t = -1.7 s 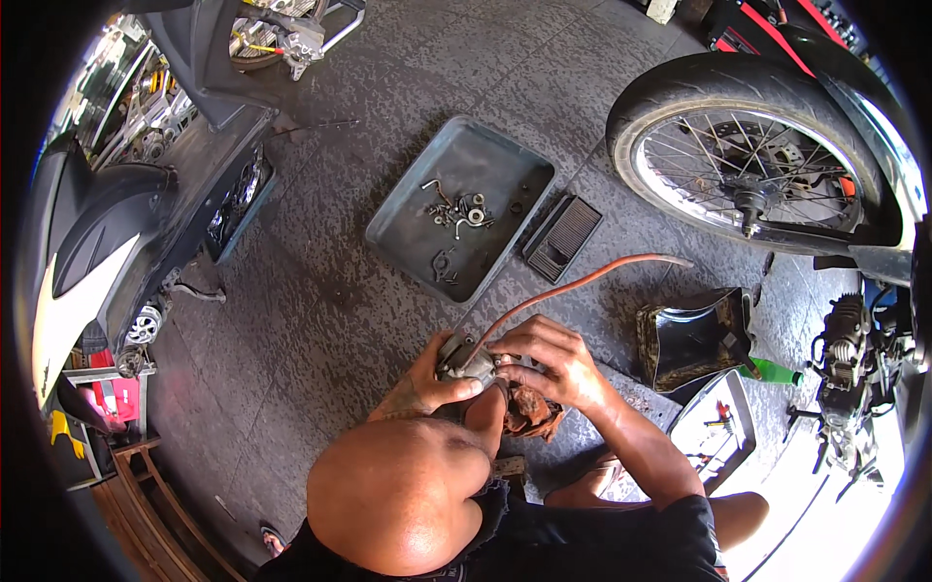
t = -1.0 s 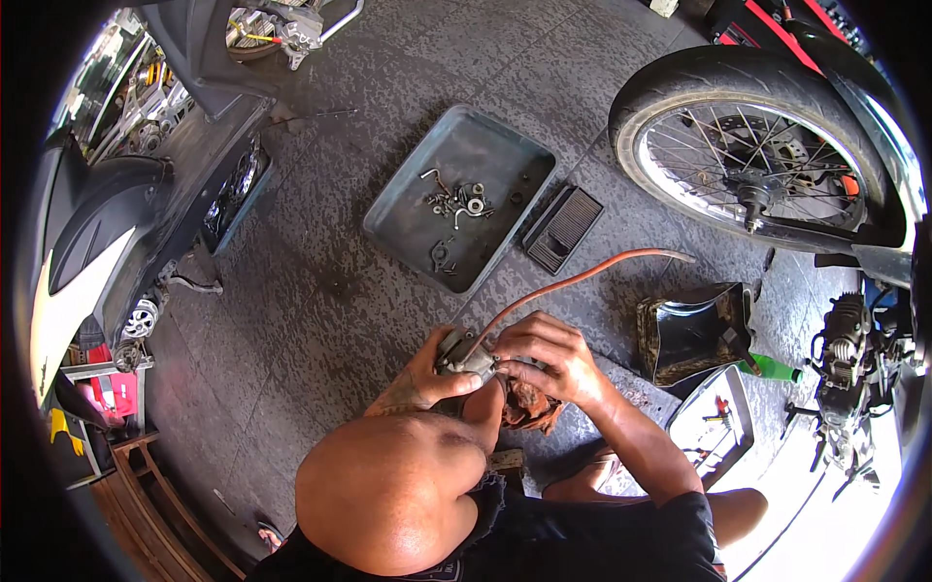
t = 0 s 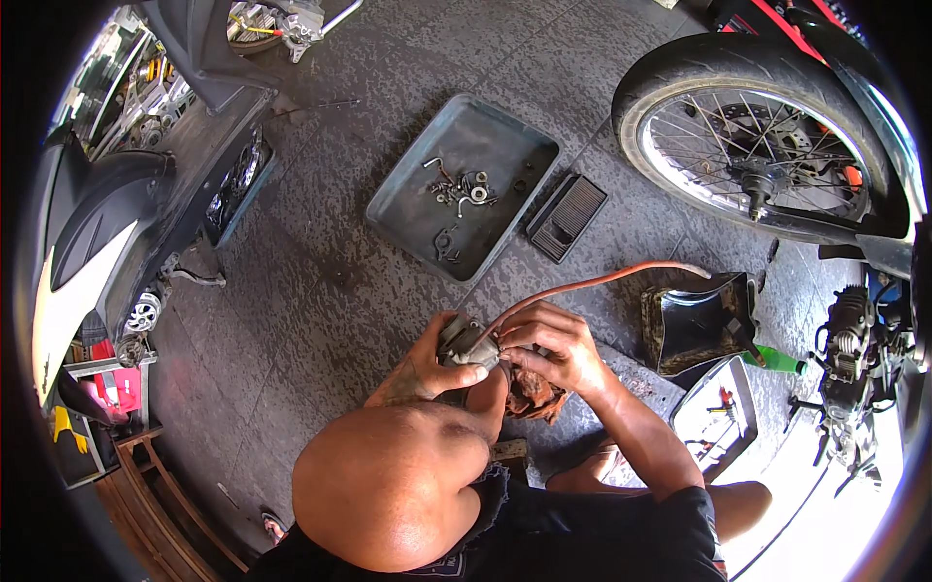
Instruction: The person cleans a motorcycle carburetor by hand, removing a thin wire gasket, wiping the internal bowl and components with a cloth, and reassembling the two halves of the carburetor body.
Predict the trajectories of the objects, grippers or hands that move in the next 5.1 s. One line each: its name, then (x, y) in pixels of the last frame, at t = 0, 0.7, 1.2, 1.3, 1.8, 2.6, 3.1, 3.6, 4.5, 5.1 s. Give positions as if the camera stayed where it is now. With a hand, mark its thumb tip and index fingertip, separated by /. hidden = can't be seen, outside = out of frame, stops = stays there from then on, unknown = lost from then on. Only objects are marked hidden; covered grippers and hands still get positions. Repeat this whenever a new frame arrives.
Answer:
metal carburetor with red hose: (470, 345) (474, 345) (476, 348) (473, 348) (478, 353) (481, 357) (484, 365) (491, 367) (489, 373) (487, 377)
right hand: (507, 358)/(505, 340) (517, 354)/(518, 338) (521, 334)/(521, 315) (518, 336)/(519, 317) (504, 336)/(507, 322) (502, 351)/(497, 335) (528, 363)/(500, 339) (525, 365)/(506, 350) (522, 371)/(507, 359) (521, 375)/(507, 364)

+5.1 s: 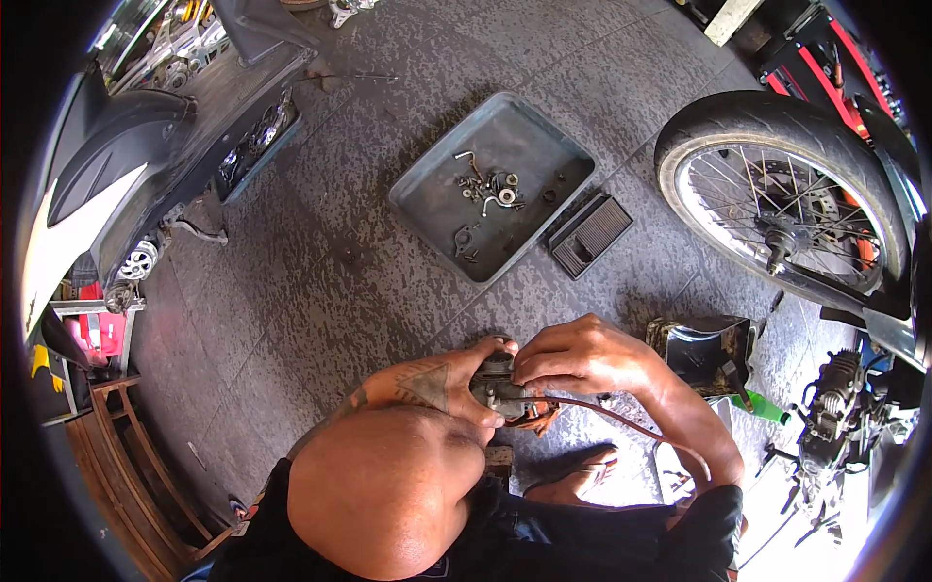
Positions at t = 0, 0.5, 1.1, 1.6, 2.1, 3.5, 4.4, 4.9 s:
metal carburetor with red hose: (499, 387) (504, 387) (505, 388) (487, 363) (414, 333) (500, 329) (520, 358) (539, 394)
left hand: (496, 427)/(513, 355) (502, 433)/(522, 352) (499, 428)/(520, 353) (486, 392)/(495, 334) (423, 382)/(423, 342) (524, 358)/(495, 282) (520, 396)/(528, 311) (534, 434)/(560, 350)
right hand: (535, 390)/(524, 378) (543, 389)/(529, 375) (540, 390)/(526, 379) (529, 316)/(525, 301) (470, 262)/(469, 255) (562, 349)/(561, 330) (567, 395)/(573, 381) (590, 419)/(599, 408)

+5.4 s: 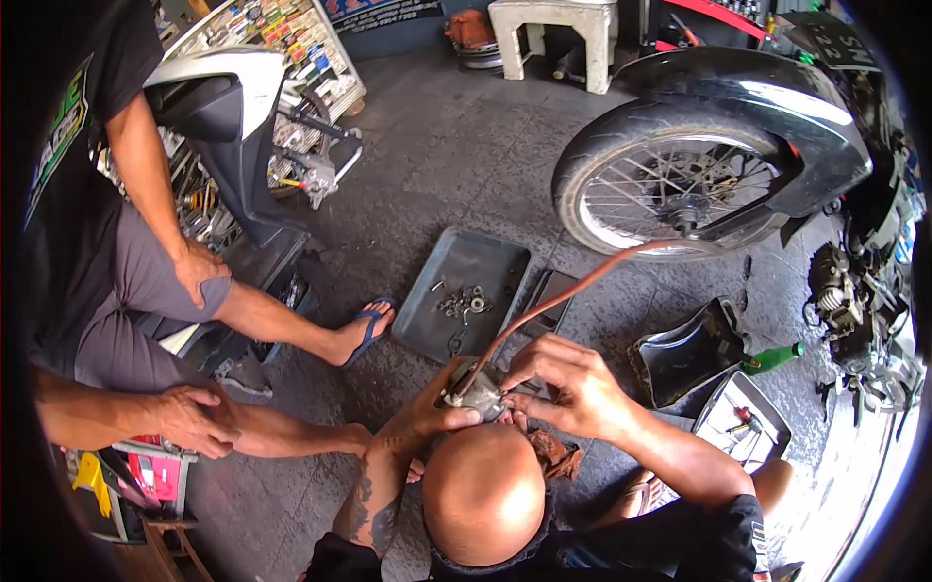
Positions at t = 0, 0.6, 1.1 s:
metal carburetor with red hose: (478, 394) (496, 391) (500, 388)
left hand: (471, 417)/(491, 372) (497, 421)/(509, 368) (503, 419)/(514, 366)
right hand: (516, 402)/(511, 382) (526, 406)/(526, 387) (529, 403)/(530, 383)

